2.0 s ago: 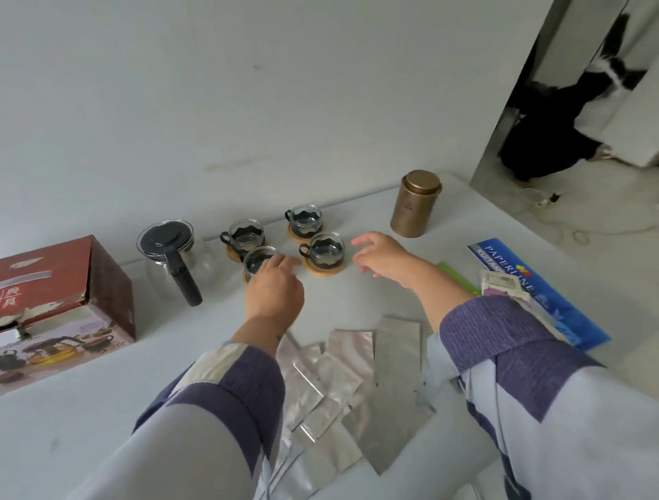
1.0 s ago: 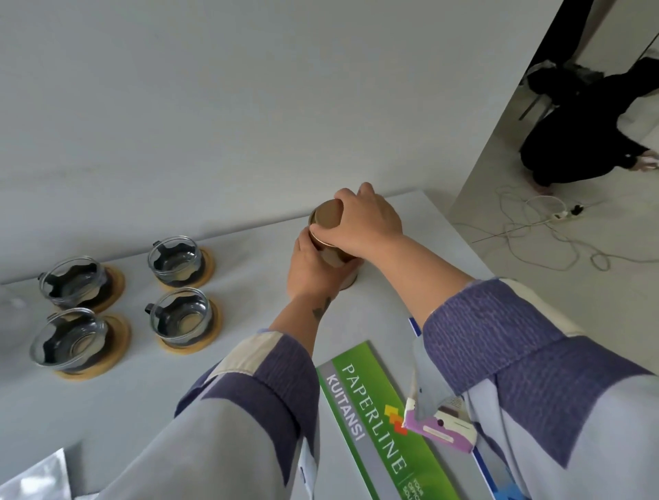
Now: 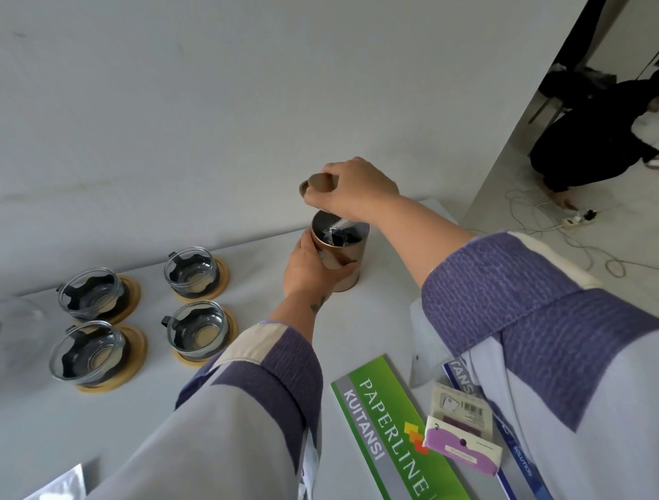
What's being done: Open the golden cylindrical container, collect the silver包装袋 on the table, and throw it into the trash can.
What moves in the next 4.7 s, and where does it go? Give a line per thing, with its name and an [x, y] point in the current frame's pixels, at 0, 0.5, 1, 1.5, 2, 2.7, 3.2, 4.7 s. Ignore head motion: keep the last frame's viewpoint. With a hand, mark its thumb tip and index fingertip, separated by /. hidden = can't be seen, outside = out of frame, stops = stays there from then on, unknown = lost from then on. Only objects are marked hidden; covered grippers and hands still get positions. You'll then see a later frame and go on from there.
golden cylindrical canister: [340, 253] [316, 241] [310, 236] [310, 239] stops
round golden lid: [322, 187] [358, 212] [346, 284] [344, 284] [353, 285] stops
bunch of silver foil pouches: [62, 487] [62, 487] [62, 487] [62, 487] [62, 487] [62, 487] outside outside
left hand: [357, 262]/[320, 231] [336, 255]/[299, 225] [327, 254]/[290, 222] [320, 263]/[263, 220] [262, 367]/[224, 311] outside outside outside
right hand: [308, 192]/[326, 197] [342, 212]/[367, 190] [337, 291]/[349, 273] [340, 295]/[346, 271] [295, 369]/[308, 324] outside outside outside

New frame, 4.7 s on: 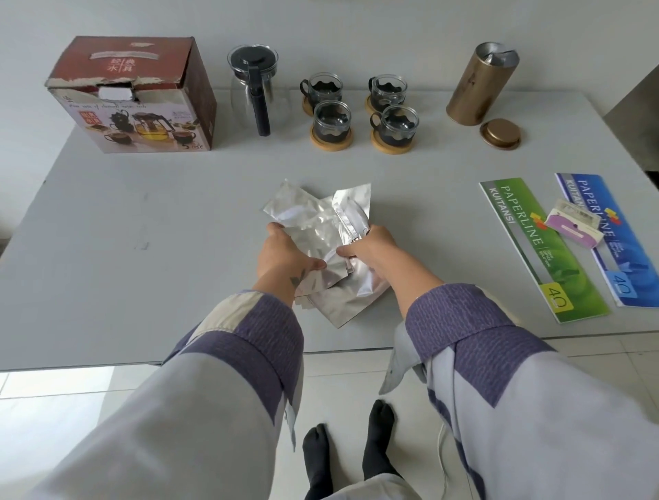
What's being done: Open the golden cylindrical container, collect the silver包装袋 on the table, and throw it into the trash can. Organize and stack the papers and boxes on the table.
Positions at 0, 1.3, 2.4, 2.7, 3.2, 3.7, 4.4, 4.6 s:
bunch of silver foil pouches: [327, 245] [636, 273] [632, 453] [595, 464] [595, 464] [595, 464] hidden hidden
left hand: [325, 261]/[283, 231] [640, 277]/[607, 230] [604, 457]/[599, 422] [586, 454]/[586, 423] outside outside [538, 257]/[499, 207] [538, 257]/[499, 206]
right hand: [335, 250]/[354, 239] [657, 296]/[655, 300] [616, 474]/[623, 477] [605, 485]/[614, 472] outside outside [567, 236]/[576, 205] [559, 238]/[565, 211]

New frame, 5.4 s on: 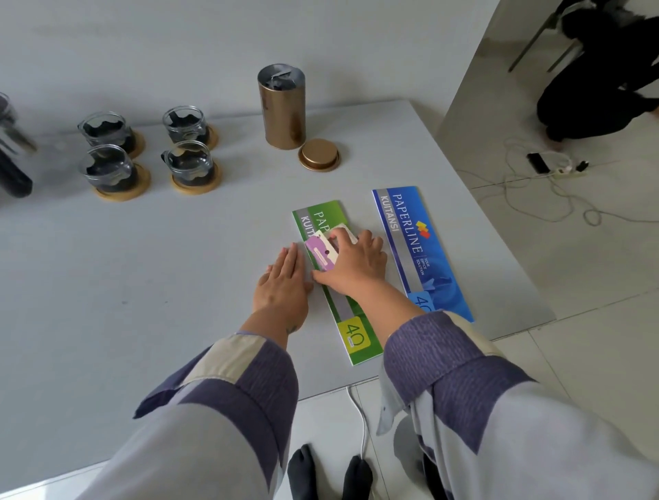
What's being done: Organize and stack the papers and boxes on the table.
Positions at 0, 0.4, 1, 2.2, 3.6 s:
green receipt book: [338, 280] [354, 266] [415, 252] [415, 250] [383, 150]
blue receipt book: [420, 253] [420, 253] [420, 253] [409, 273] [362, 145]
small purple and white boxes: [329, 246] [336, 233] [406, 203] [413, 228] [374, 129]
left hand: [307, 275]/[296, 242] [316, 275]/[298, 239] [371, 264]/[355, 229] [401, 237]/[379, 209] [365, 137]/[360, 134]
right hand: [312, 269]/[334, 235] [326, 249]/[347, 223] [396, 210]/[412, 201] [424, 280]/[463, 262] [386, 170]/[400, 158]

